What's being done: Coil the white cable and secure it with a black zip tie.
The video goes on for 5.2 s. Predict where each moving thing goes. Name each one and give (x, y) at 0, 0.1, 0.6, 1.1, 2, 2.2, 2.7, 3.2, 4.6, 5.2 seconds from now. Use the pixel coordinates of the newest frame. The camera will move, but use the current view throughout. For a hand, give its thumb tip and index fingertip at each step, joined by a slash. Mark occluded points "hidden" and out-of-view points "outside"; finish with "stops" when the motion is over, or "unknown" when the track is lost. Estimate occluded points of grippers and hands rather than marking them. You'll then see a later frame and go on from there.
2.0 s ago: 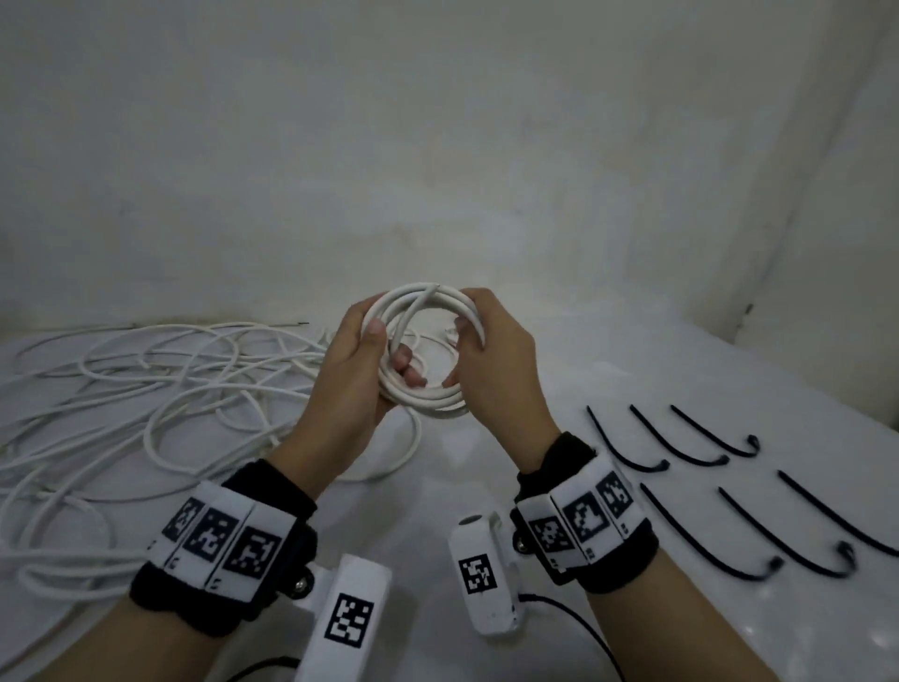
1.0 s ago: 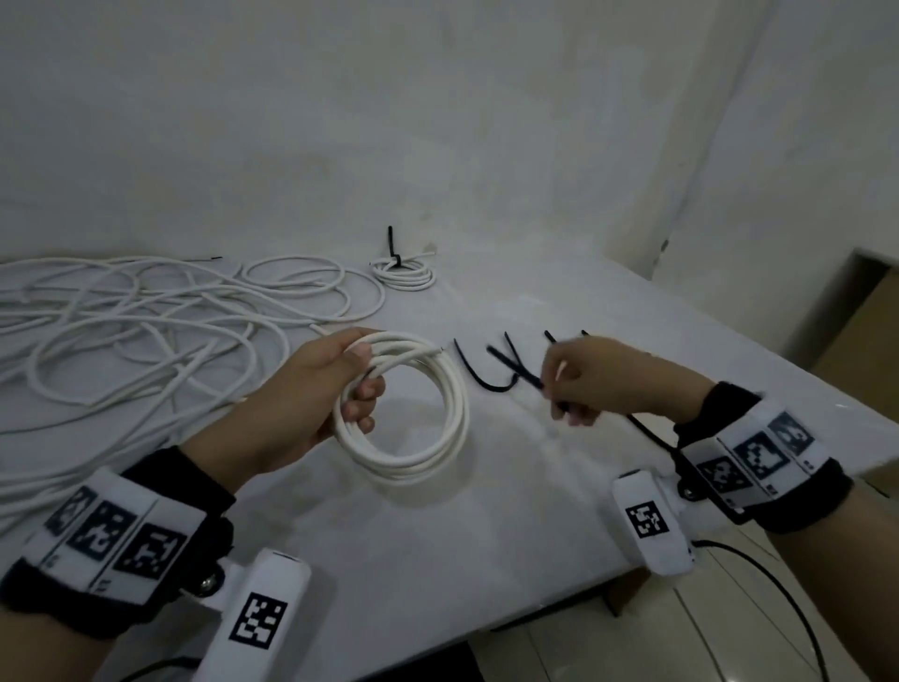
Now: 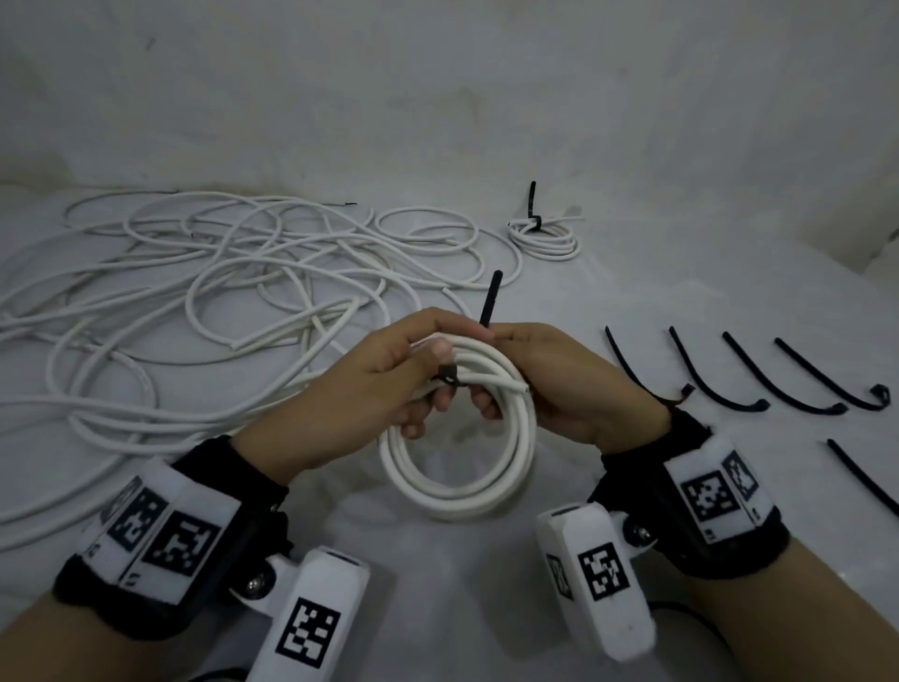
coiled white cable: (458, 426) (462, 424) (441, 425) (435, 416) (437, 428) (437, 428) (436, 425) (451, 427) (462, 373) (462, 375)
black zip tie: (487, 312) (487, 312) (480, 311) (456, 338) (451, 348) (452, 348) (453, 350) (462, 369) (441, 285) (447, 291)
left hand: (457, 338)/(492, 346) (465, 328)/(502, 341) (469, 361)/(483, 345) (455, 339)/(464, 336) (453, 344)/(466, 371) (452, 344)/(461, 372) (473, 348)/(453, 369) (472, 347)/(471, 345) (405, 294)/(470, 353) (430, 317)/(442, 351)
right hand: (466, 350)/(443, 367) (469, 355)/(439, 361) (459, 339)/(440, 355) (471, 324)/(471, 302) (474, 325)/(460, 314) (467, 329)/(455, 318) (478, 332)/(469, 320) (465, 326)/(471, 333) (469, 310)/(465, 299) (466, 314)/(496, 310)

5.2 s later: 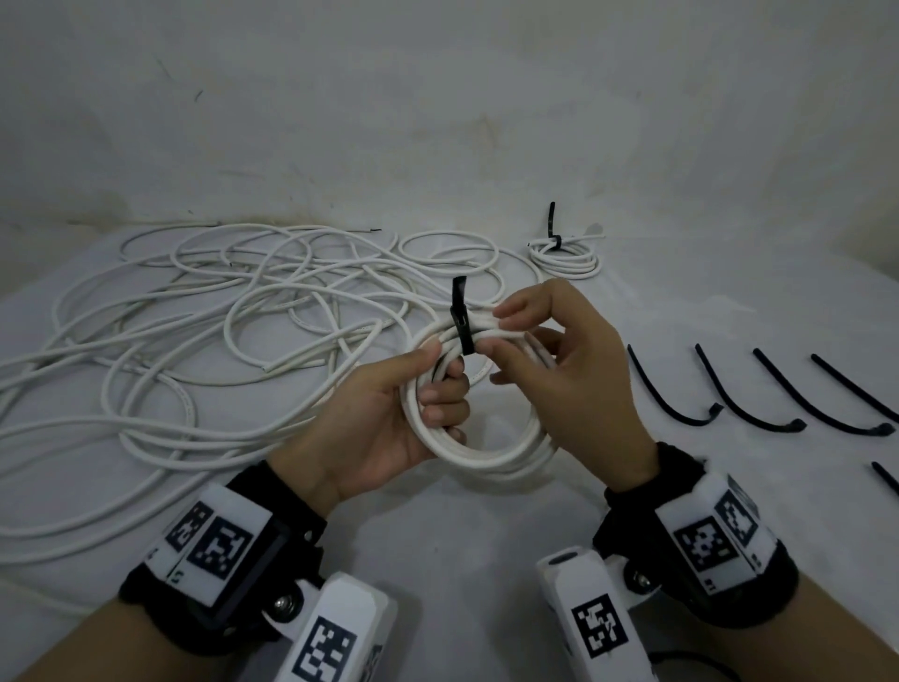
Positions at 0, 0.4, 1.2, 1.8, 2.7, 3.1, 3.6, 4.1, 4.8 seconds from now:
coiled white cable: (478, 395) (468, 375) (482, 353) (460, 351) (463, 372) (468, 378) (450, 342) (468, 331) (457, 330)
black zip tie: (461, 315) (449, 309) (478, 286) (453, 282) (451, 306) (459, 306) (420, 266) (441, 253) (439, 252)
left hand: (445, 340)/(457, 372) (429, 328)/(445, 356) (456, 323)/(473, 342) (436, 370)/(439, 297) (429, 330)/(455, 290) (436, 328)/(462, 293) (415, 304)/(427, 264) (445, 361)/(457, 322) (437, 349)/(444, 308)
right hand: (481, 336)/(510, 332) (487, 329)/(500, 342) (517, 301)/(495, 284) (510, 318)/(474, 307) (480, 304)/(474, 278) (464, 285)/(463, 287) (477, 311)/(466, 341) (499, 298)/(508, 334) (472, 362)/(476, 347)

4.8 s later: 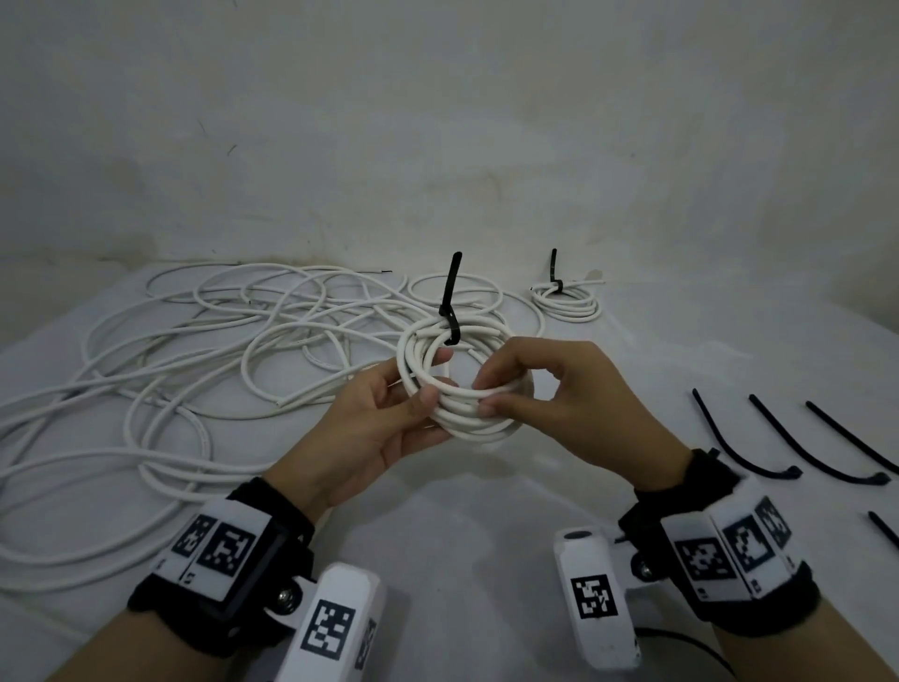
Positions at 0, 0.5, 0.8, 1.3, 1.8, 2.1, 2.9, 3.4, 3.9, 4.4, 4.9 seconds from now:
coiled white cable: (464, 374) (464, 368) (460, 365) (454, 370) (462, 381) (452, 365) (489, 430) (492, 435) (465, 427) (460, 374) (627, 255)
black zip tie: (448, 302) (445, 294) (442, 292) (441, 301) (455, 312) (459, 290) (507, 354) (517, 347) (478, 348) (443, 296) (635, 194)
left hand: (445, 393)/(452, 352) (454, 404)/(454, 344) (443, 395)/(453, 343) (455, 376)/(448, 342) (461, 422)/(458, 353) (449, 389)/(448, 336) (454, 386)/(475, 351) (449, 382)/(478, 361) (432, 359)/(429, 385) (403, 342)/(420, 323) (502, 376)/(501, 355)
right hand: (477, 405)/(481, 390) (472, 406)/(477, 381) (484, 382)/(484, 377) (472, 395)/(477, 402) (466, 420)/(457, 397) (463, 383)/(456, 373) (504, 344)/(515, 342) (507, 339)/(520, 344) (483, 378)/(470, 362) (489, 346)/(477, 370) (646, 252)/(635, 269)

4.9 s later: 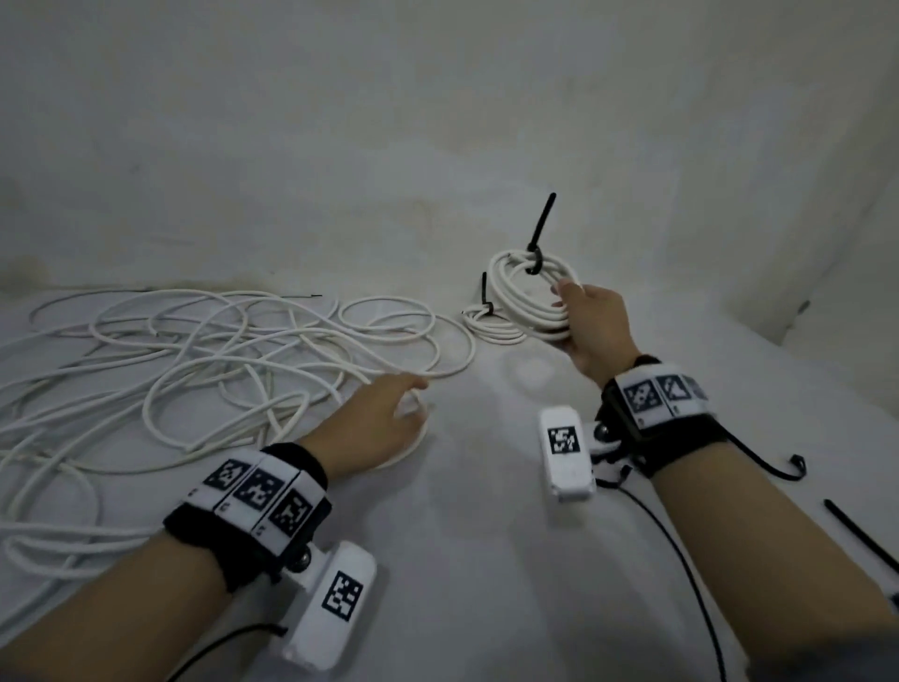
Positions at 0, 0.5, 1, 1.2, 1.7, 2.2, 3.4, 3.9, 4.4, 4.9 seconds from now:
coiled white cable: (534, 294) (559, 316) (557, 322) (567, 326) stops
black zip tie: (537, 239) (550, 287) (546, 296) (554, 296) stops
long loose white cable: (190, 408) (190, 408) (190, 408) (190, 408) (190, 408) (276, 424) (348, 199) (379, 164) (341, 215) (319, 294)
left hand: (428, 408)/(429, 385) (442, 434)/(426, 392) (443, 434)/(428, 391) (443, 435)/(426, 392) (420, 424)/(418, 412) (214, 489)/(223, 459) (178, 218)/(212, 260) (141, 132)/(156, 209) (80, 136)/(104, 180) (231, 218)/(245, 267)
right hand: (561, 283)/(551, 299) (575, 342)/(588, 325) (585, 336)/(584, 326) (590, 314)/(596, 305) (439, 333)/(433, 343) (249, 452)/(258, 445) (347, 197)/(299, 174) (448, 157)/(432, 181) (381, 323)/(354, 317) (292, 375)/(256, 369)

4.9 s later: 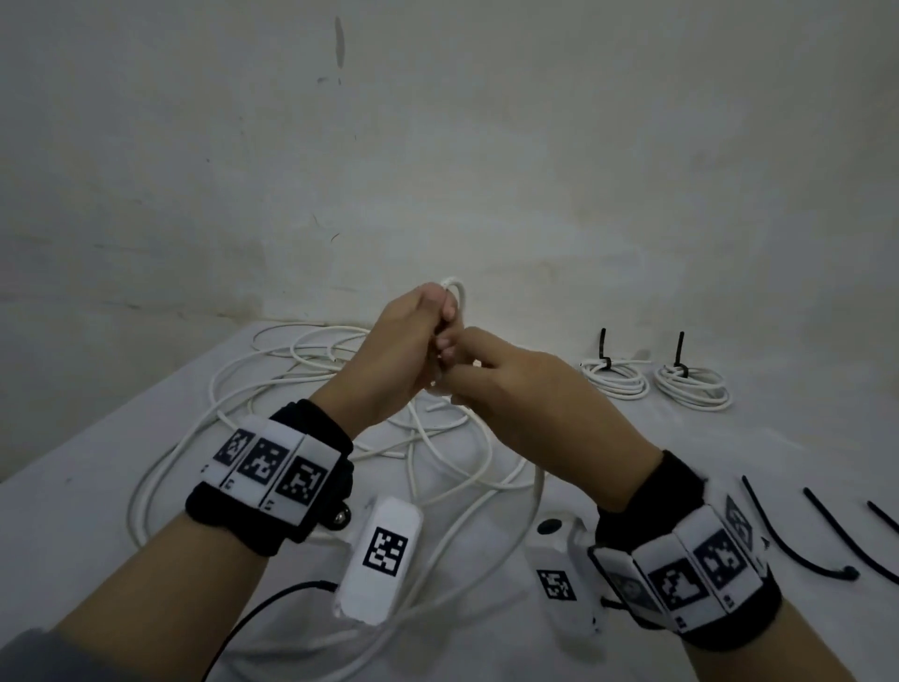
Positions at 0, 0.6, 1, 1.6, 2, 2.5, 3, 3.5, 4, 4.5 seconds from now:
long loose white cable: (452, 337) (442, 317) (430, 270) (456, 342) (493, 359) (496, 364) (489, 355) (495, 374) (504, 366) (506, 363)
left hand: (439, 282)/(448, 316) (417, 251)/(433, 283) (313, 200)/(333, 212) (460, 296)/(472, 328) (499, 316)/(498, 356) (498, 309)/(498, 344) (481, 290)/(470, 324) (485, 314)/(483, 340) (512, 323)/(527, 337) (506, 340)/(516, 344)
right hand: (465, 397)/(443, 389) (486, 392)/(495, 376) (502, 354)/(497, 353) (479, 376)/(472, 375) (524, 319)/(530, 295) (546, 299)/(549, 347) (559, 298)/(557, 354) (538, 319)/(519, 348) (553, 301)/(565, 347) (559, 295)/(574, 342)

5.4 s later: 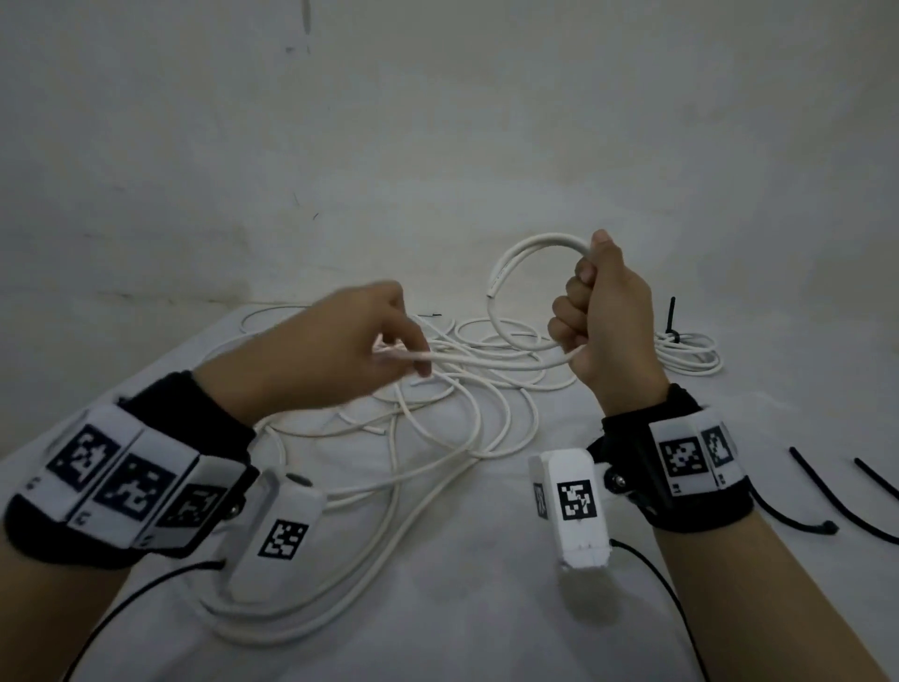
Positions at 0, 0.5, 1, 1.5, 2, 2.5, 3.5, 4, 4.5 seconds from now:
long loose white cable: (534, 302) (508, 304) (490, 311) (477, 323) (502, 332) (494, 333) (486, 282) (488, 298) (503, 318)
left hand: (423, 367)/(435, 373) (447, 264)/(384, 245) (413, 267)/(397, 252) (445, 271)/(480, 265) (499, 269)/(505, 300) (488, 277)/(490, 304) (452, 205)/(449, 254) (462, 229)/(447, 262) (485, 246)/(475, 279)
right hand: (597, 238)/(598, 282) (580, 246)/(577, 288) (553, 251)/(552, 291) (528, 256)/(533, 299) (523, 254)/(518, 229) (498, 281)/(524, 294) (527, 233)/(512, 229) (533, 247)/(497, 273) (532, 246)/(511, 287)

